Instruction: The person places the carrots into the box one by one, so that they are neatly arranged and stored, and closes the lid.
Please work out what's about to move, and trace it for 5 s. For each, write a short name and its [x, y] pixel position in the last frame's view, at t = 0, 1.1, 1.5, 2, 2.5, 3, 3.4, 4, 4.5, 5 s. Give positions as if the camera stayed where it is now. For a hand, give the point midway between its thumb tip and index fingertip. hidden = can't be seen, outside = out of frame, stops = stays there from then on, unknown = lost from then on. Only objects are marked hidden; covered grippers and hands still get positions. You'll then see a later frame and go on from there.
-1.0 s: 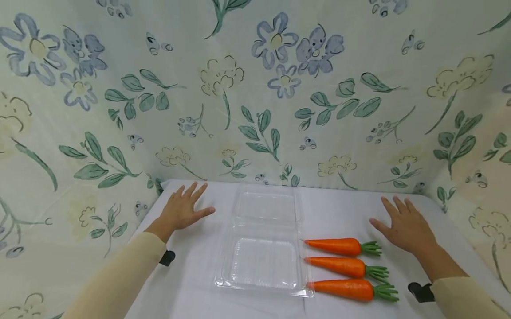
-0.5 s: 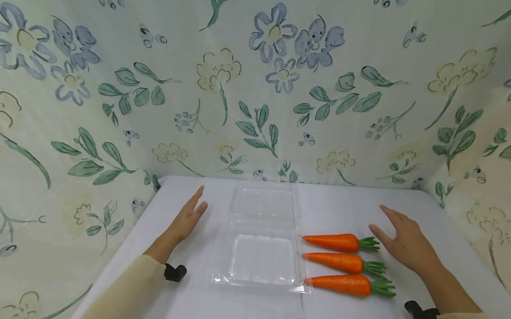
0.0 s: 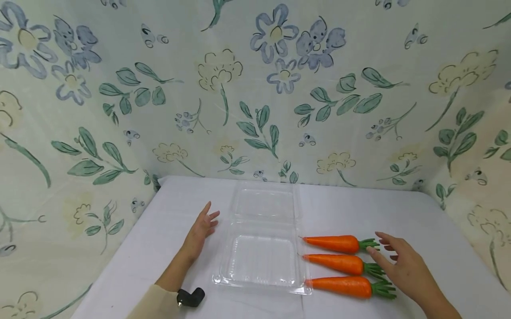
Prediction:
orange carrot with green top: [351, 286] [351, 286] [351, 291] [359, 279] [348, 258] [319, 258] [297, 259] [275, 269] [267, 272] [269, 272]
left hand: [214, 209] [231, 229] stops
right hand: [377, 241] [356, 285] [355, 295] [365, 285] [359, 265] [329, 263] [306, 263] [282, 273] [273, 276] [276, 273]

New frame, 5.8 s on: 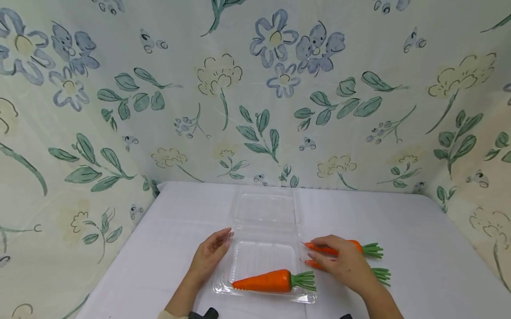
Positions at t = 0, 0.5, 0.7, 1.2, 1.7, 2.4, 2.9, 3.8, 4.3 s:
orange carrot with green top: [343, 269] [347, 269] [346, 269] [350, 269] [360, 260] [327, 232] [297, 233] [275, 248] [274, 251]
left hand: [234, 237] [234, 237] [234, 236] [238, 230] stops
right hand: [313, 251] [353, 255] [353, 264] [355, 269] [369, 261] [337, 233] [307, 234] [285, 248] [284, 248]

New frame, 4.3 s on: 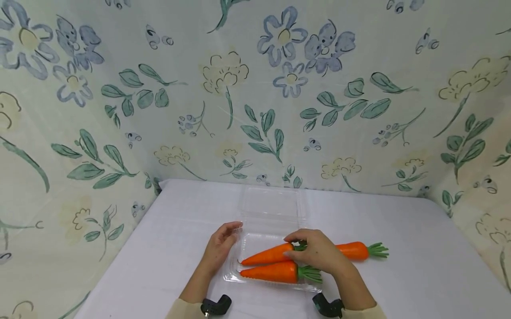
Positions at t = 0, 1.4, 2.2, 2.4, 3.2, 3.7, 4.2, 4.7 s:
orange carrot with green top: [351, 251] [350, 251] [359, 247] [359, 239] [326, 233] [309, 229] [289, 234] [279, 238]
right hand: [287, 250] [359, 249] [367, 249] [366, 241] [333, 234] [316, 230] [298, 234] [289, 237]

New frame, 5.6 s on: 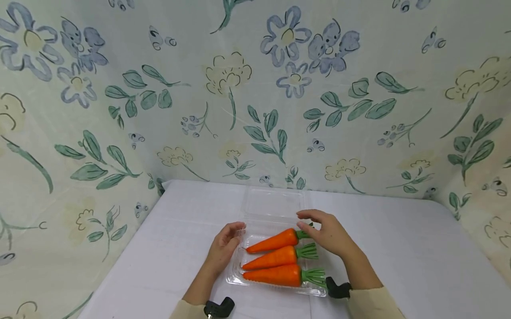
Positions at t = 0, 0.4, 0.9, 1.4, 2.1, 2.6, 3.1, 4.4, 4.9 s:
orange carrot with green top: [284, 276] [284, 276] [284, 276] [284, 276] [284, 276] [284, 276] [284, 276] [285, 249] [284, 248]
orange carrot with green top: [279, 257] [279, 257] [279, 257] [279, 257] [279, 257] [279, 257] [279, 257] [281, 234] [281, 234]
orange carrot with green top: [282, 239] [282, 239] [282, 239] [282, 239] [282, 239] [282, 239] [282, 239] [283, 219] [283, 218]
clear plastic clamshell box: [274, 249] [274, 249] [275, 247] [275, 247] [277, 240] [277, 250] [277, 255] [280, 233] [279, 231]
left hand: [245, 233] [242, 226] [246, 214] [244, 215] [244, 215] [245, 219] [244, 220] [241, 233] [242, 242]
right hand: [302, 221] [324, 218] [320, 224] [319, 224] [320, 224] [321, 229] [324, 231] [326, 242] [326, 244]

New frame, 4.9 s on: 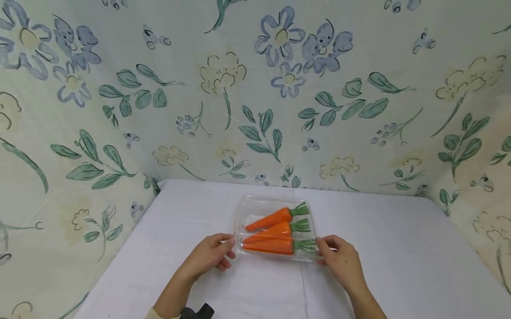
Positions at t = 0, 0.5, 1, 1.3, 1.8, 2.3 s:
orange carrot with green top: [279, 245] [279, 240] [277, 234] stops
orange carrot with green top: [276, 232] [276, 227] [275, 222] stops
clear plastic clamshell box: [275, 229] [275, 225] [274, 221] stops

